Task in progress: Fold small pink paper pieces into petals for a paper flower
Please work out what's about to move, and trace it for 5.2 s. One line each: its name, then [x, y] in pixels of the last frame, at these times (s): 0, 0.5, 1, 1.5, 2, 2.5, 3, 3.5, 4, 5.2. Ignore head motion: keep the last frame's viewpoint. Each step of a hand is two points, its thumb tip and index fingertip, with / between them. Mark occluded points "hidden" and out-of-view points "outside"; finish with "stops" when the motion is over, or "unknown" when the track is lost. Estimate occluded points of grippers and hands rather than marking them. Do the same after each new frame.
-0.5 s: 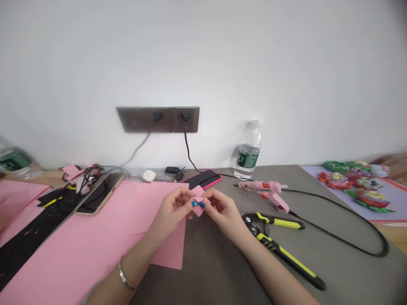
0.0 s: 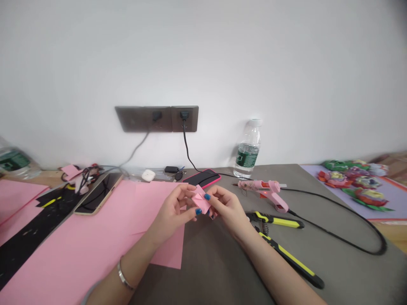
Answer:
left hand: [200, 208]/[197, 192] [199, 203]/[200, 197] [199, 201]/[200, 204] [198, 198]/[198, 204] [201, 206]/[198, 205] [197, 200]/[196, 205] [199, 202]/[195, 196] [210, 215]/[205, 212] [201, 205]/[200, 205] [199, 207]/[197, 205]
right hand: [204, 193]/[206, 202] [203, 195]/[206, 199] [200, 199]/[204, 205] [199, 203]/[201, 199] [204, 201]/[204, 200] [204, 201]/[202, 195] [203, 199]/[204, 196] [202, 201]/[200, 194] [204, 199]/[204, 194] [204, 203]/[209, 205]

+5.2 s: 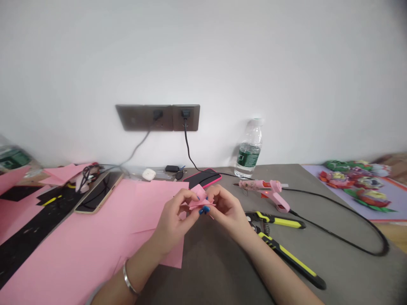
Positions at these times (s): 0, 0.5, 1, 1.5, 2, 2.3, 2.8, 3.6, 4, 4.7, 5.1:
folded pink paper petal: [200, 202] [201, 202] [198, 199] [198, 201] [200, 198] [201, 200] [201, 205] [199, 203] [199, 200] [197, 194] [201, 197]
left hand: [200, 206]/[197, 204] [200, 206]/[204, 198] [193, 200]/[192, 196] [190, 201]/[194, 201] [200, 202]/[197, 197] [196, 200]/[200, 199] [197, 205]/[202, 207] [199, 203]/[199, 199] [196, 196]/[196, 194] [194, 193]/[200, 193] [199, 207]/[198, 188]
right hand: [205, 203]/[210, 204] [208, 197]/[209, 196] [206, 201]/[206, 201] [207, 202]/[206, 208] [204, 198]/[204, 201] [204, 197]/[204, 199] [203, 197]/[203, 200] [202, 197]/[204, 200] [206, 194]/[206, 191] [205, 196]/[204, 195] [206, 195]/[209, 188]

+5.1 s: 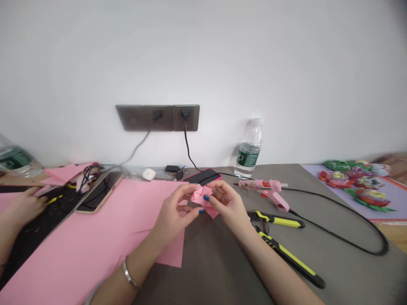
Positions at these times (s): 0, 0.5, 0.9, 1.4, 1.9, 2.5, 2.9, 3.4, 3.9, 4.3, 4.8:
folded pink paper petal: [201, 197] [201, 194] [200, 195] [200, 198] [199, 203] [198, 200] [198, 201] [199, 202] [201, 207] [196, 204] [201, 205]
left hand: [199, 206]/[198, 188] [193, 199]/[186, 189] [191, 198]/[191, 197] [194, 200]/[195, 198] [200, 201]/[200, 203] [198, 199]/[197, 206] [200, 201]/[196, 210] [200, 198]/[198, 204] [202, 201]/[203, 205] [197, 195]/[199, 199] [201, 200]/[200, 202]
right hand: [206, 195]/[208, 188] [209, 194]/[213, 199] [205, 197]/[208, 196] [208, 194]/[209, 198] [203, 197]/[205, 195] [202, 196]/[206, 196] [203, 198]/[203, 200] [204, 199]/[199, 202] [204, 198]/[202, 202] [204, 201]/[195, 200] [203, 198]/[203, 195]

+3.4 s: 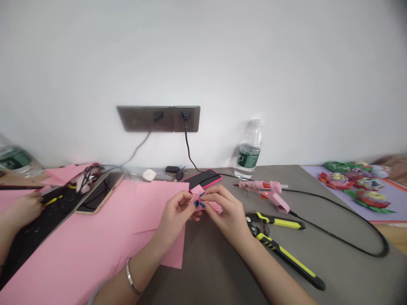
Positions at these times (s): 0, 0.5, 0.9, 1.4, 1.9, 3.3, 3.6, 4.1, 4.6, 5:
folded pink paper petal: [199, 203] [201, 208] [197, 205] [201, 206] [201, 202] [198, 204] [200, 207] [200, 209] [200, 206] [197, 195]
left hand: [200, 199]/[198, 205] [203, 202]/[203, 206] [197, 196]/[200, 200] [202, 201]/[201, 204] [197, 196]/[196, 198] [196, 199]/[189, 192] [202, 201]/[199, 204] [202, 202]/[196, 210] [200, 202]/[192, 212] [198, 198]/[201, 206]
right hand: [204, 200]/[199, 203] [204, 199]/[202, 203] [204, 202]/[196, 201] [203, 199]/[203, 196] [206, 193]/[207, 201] [201, 199]/[202, 201] [202, 198]/[204, 202] [200, 200]/[202, 203] [200, 200]/[202, 203] [207, 194]/[204, 189]

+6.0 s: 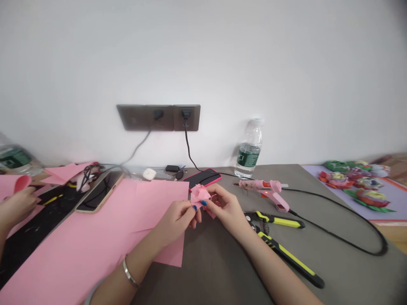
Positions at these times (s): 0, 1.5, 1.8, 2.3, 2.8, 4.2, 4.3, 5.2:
folded pink paper petal: [200, 197] [200, 195] [200, 199] [199, 197] [200, 201] [199, 205] stops
left hand: [198, 205]/[198, 223] [195, 195]/[191, 202] [196, 199]/[197, 195] [194, 201]/[197, 190] [200, 203]/[200, 197] [191, 203]/[196, 209] [192, 204]/[197, 211] [193, 202]/[198, 205]
right hand: [202, 199]/[201, 197] [209, 190]/[206, 190] [204, 194]/[205, 197] [204, 199]/[200, 190] [204, 201]/[201, 196] [211, 207]/[200, 214] [213, 208]/[201, 213] [211, 200]/[206, 206]

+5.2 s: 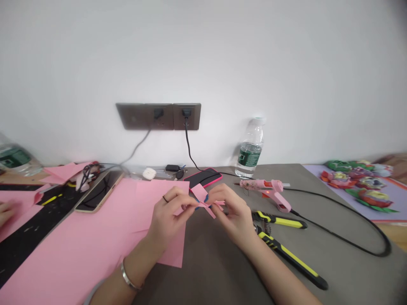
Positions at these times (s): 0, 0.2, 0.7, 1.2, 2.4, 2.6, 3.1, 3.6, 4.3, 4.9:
folded pink paper petal: [202, 205] [201, 204] [200, 201] [201, 208] [197, 206] [199, 208] [203, 197] [203, 199] [203, 200] [200, 196]
left hand: [194, 202]/[198, 205] [196, 203]/[197, 204] [198, 197]/[192, 194] [203, 202]/[200, 208] [197, 197]/[199, 204] [200, 199]/[202, 205] [194, 195]/[201, 192] [201, 206]/[201, 189] [199, 200]/[190, 194] [197, 195]/[191, 186]
right hand: [212, 200]/[206, 206] [206, 198]/[205, 202] [205, 194]/[206, 201] [202, 199]/[201, 197] [208, 200]/[203, 202] [204, 199]/[203, 199] [209, 192]/[210, 196] stops

